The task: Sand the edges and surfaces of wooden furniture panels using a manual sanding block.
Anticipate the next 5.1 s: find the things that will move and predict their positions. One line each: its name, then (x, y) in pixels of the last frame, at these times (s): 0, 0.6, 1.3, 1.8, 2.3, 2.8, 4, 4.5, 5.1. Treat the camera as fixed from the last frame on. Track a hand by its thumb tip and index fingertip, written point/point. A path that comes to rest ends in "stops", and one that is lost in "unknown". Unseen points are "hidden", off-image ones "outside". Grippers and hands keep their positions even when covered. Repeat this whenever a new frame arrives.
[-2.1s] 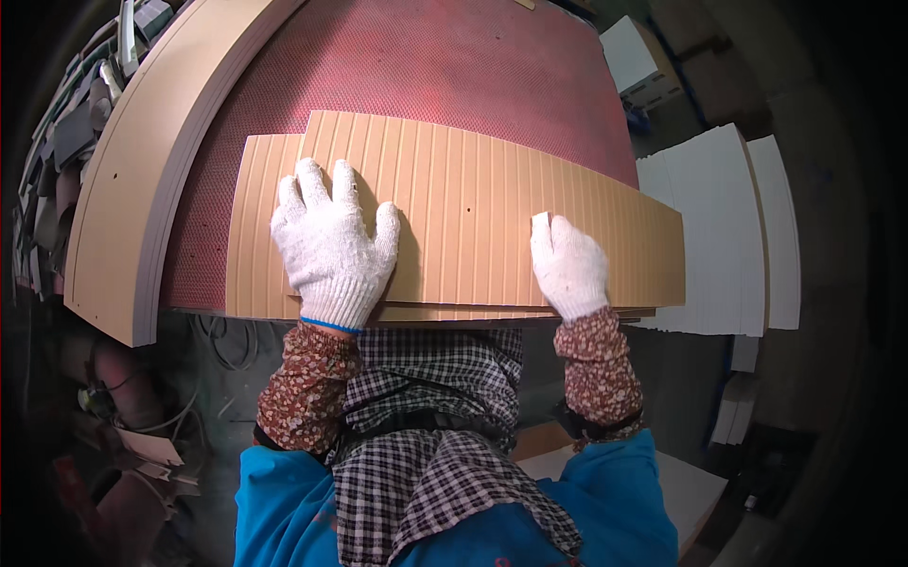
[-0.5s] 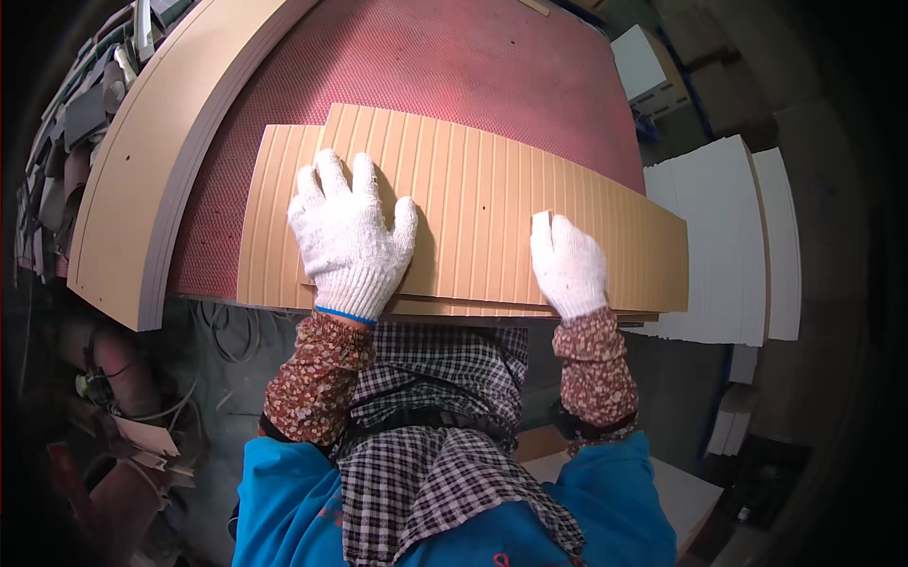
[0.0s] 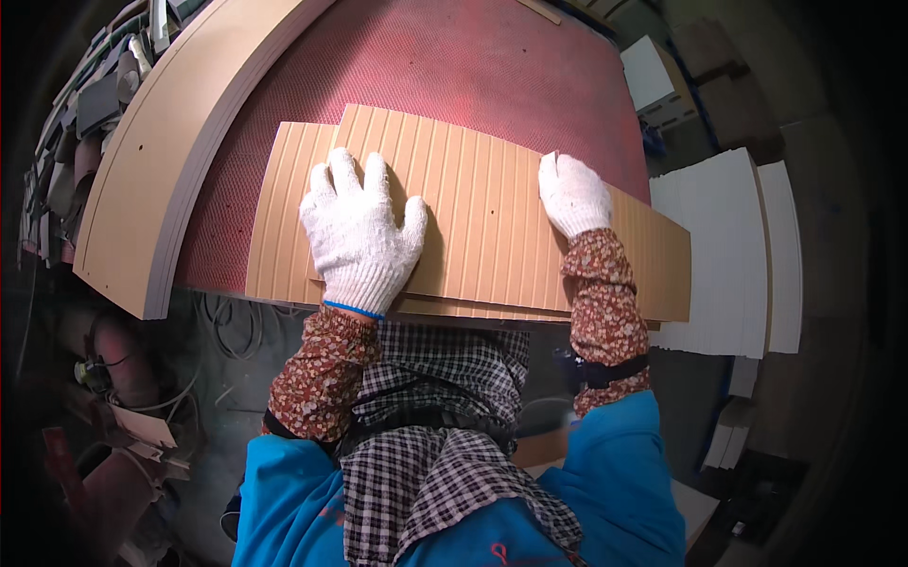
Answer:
small white sanding block: (549, 159) (530, 314) (531, 314) (541, 177) (541, 174) (563, 323) (560, 303) (557, 138) (562, 310)
tan grooved wooden panel: (521, 220) (520, 220) (518, 217) (520, 218) (522, 220) (522, 220) (564, 228) stops
left hand: (407, 202)/(370, 159) (408, 204)/(372, 158) (410, 208)/(373, 161) (411, 208)/(373, 160) (409, 205)/(372, 160) (397, 203)/(359, 160) (413, 231)/(396, 183) stops
right hand: (548, 163)/(553, 178) (527, 316)/(534, 339) (528, 318)/(536, 320) (539, 181)/(547, 195) (535, 182)/(544, 191) (567, 324)/(563, 339) (556, 302)/(564, 319) (558, 136)/(562, 151) (556, 310)/(565, 325)

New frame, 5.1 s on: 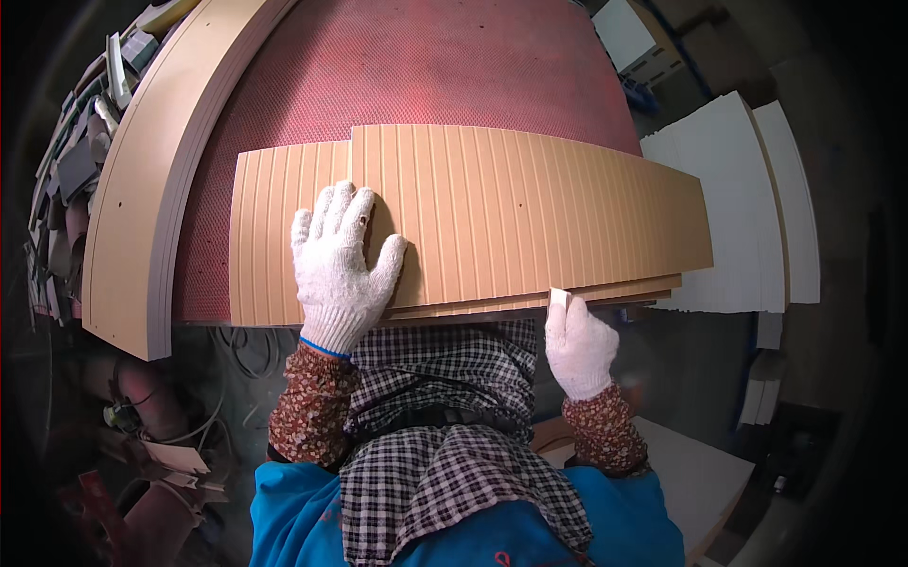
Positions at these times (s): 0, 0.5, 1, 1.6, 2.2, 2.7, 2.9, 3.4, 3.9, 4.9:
small white sanding block: (559, 298) (548, 287) (516, 108) (549, 295) (536, 274) (508, 108) (519, 141) (537, 310) (520, 240) (526, 294)
right hand: (552, 298)/(564, 313) (543, 288)/(557, 307) (521, 106)/(529, 119) (537, 299)/(554, 314) (530, 277)/(543, 284) (510, 109)/(521, 124) (519, 149)/(529, 162) (530, 309)/(542, 333) (511, 246)/(530, 254) (519, 296)/(535, 310)

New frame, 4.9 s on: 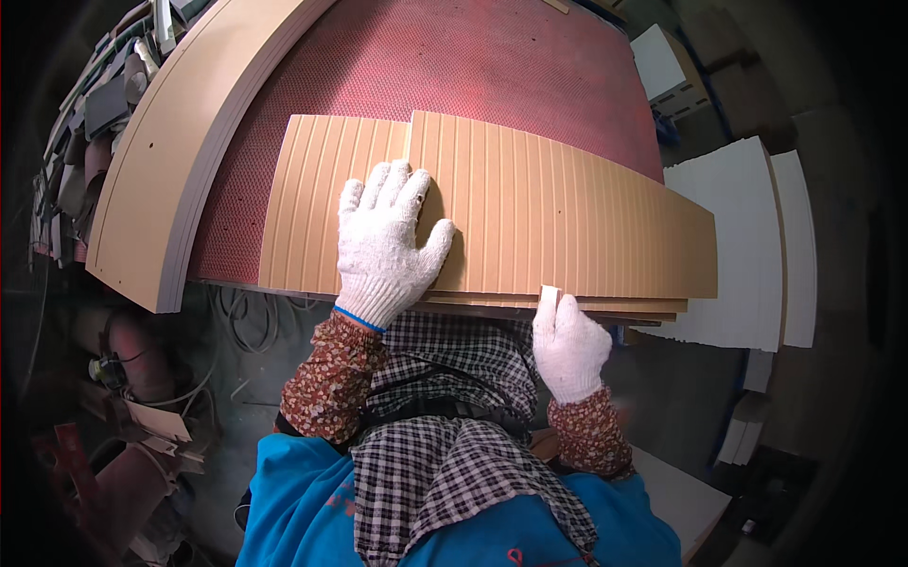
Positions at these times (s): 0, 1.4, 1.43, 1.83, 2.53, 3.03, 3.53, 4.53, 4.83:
small white sanding block: (549, 296) (542, 201) (543, 220) (535, 306) (526, 120) (531, 204) (516, 295) (520, 227) (507, 312)
tan grooved wooden panel: (577, 217) (571, 218) (571, 218) (566, 222) (563, 213) (563, 218) stops
right hand: (542, 298)/(555, 313) (540, 209)/(550, 214) (542, 232)/(551, 230) (526, 308)/(536, 323) (523, 122)/(533, 133) (526, 208)/(538, 220) (512, 304)/(522, 292) (518, 238)/(527, 231) (504, 320)/(511, 305)

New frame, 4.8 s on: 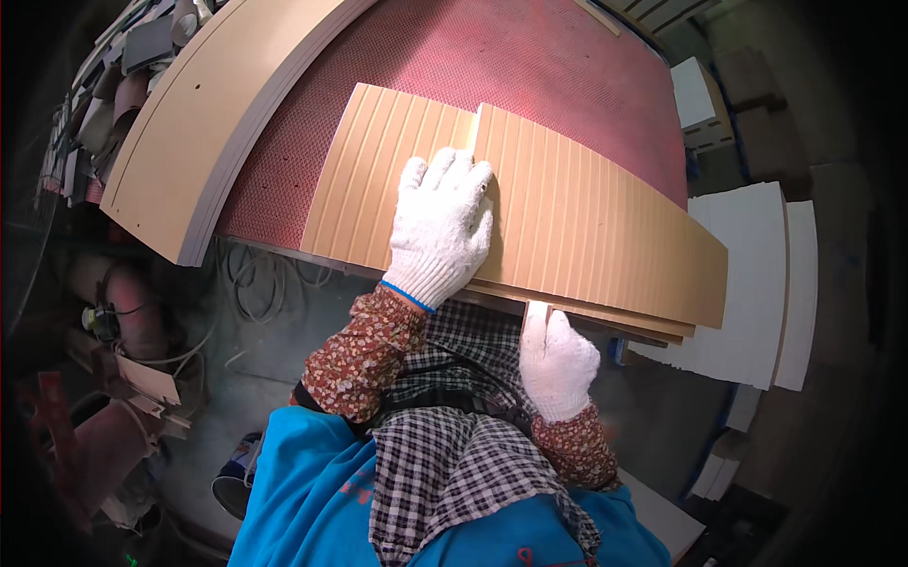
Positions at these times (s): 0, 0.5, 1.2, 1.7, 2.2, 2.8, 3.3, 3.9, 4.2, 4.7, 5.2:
small white sanding block: (536, 312) (550, 221) (552, 208) (528, 293) (549, 127) (539, 232) (521, 283) (541, 100) (528, 253) (515, 279) (533, 96)
left hand: (484, 210)/(484, 175) (479, 209)/(487, 174) (479, 208)/(485, 175) (475, 202)/(485, 177) (477, 206)/(485, 184) (481, 199)/(488, 180) (482, 206)/(484, 185) (485, 209)/(483, 190) (487, 207)/(485, 187) (486, 213)/(486, 199) (485, 217)/(485, 204)
right hand: (533, 319)/(541, 305) (547, 231)/(557, 232) (549, 215)/(556, 215) (528, 304)/(532, 284) (544, 129)/(553, 139) (534, 241)/(543, 233) (517, 292)/(524, 275) (538, 105)/(546, 118) (525, 262)/(533, 249) (511, 286)/(521, 273) (530, 99)/(537, 108)

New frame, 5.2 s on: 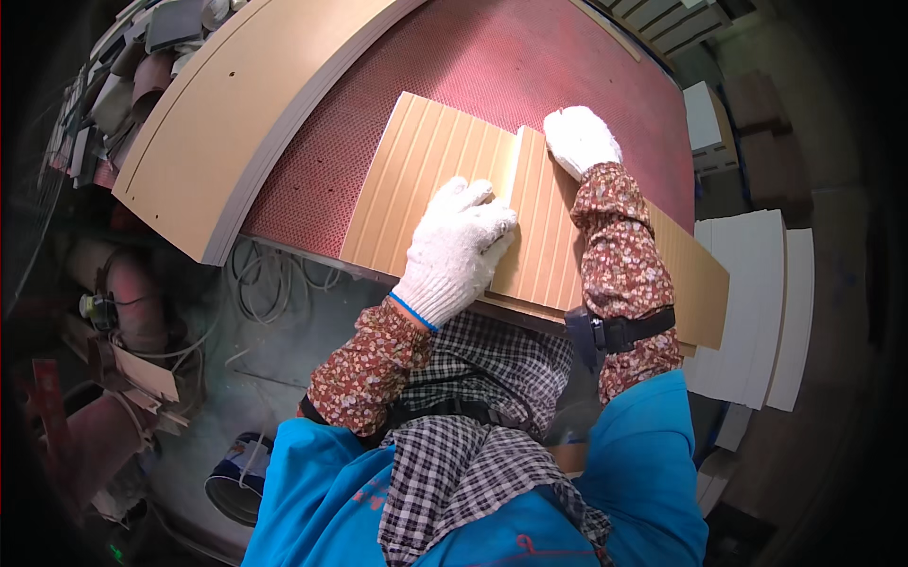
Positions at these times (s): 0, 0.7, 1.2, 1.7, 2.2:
small white sanding block: (553, 118) (515, 320) (528, 237) (545, 113) (479, 344)
right hand: (550, 121)/(555, 129) (516, 322)/(525, 311) (525, 250)/(535, 234) (539, 120)/(548, 128) (494, 347)/(498, 337)

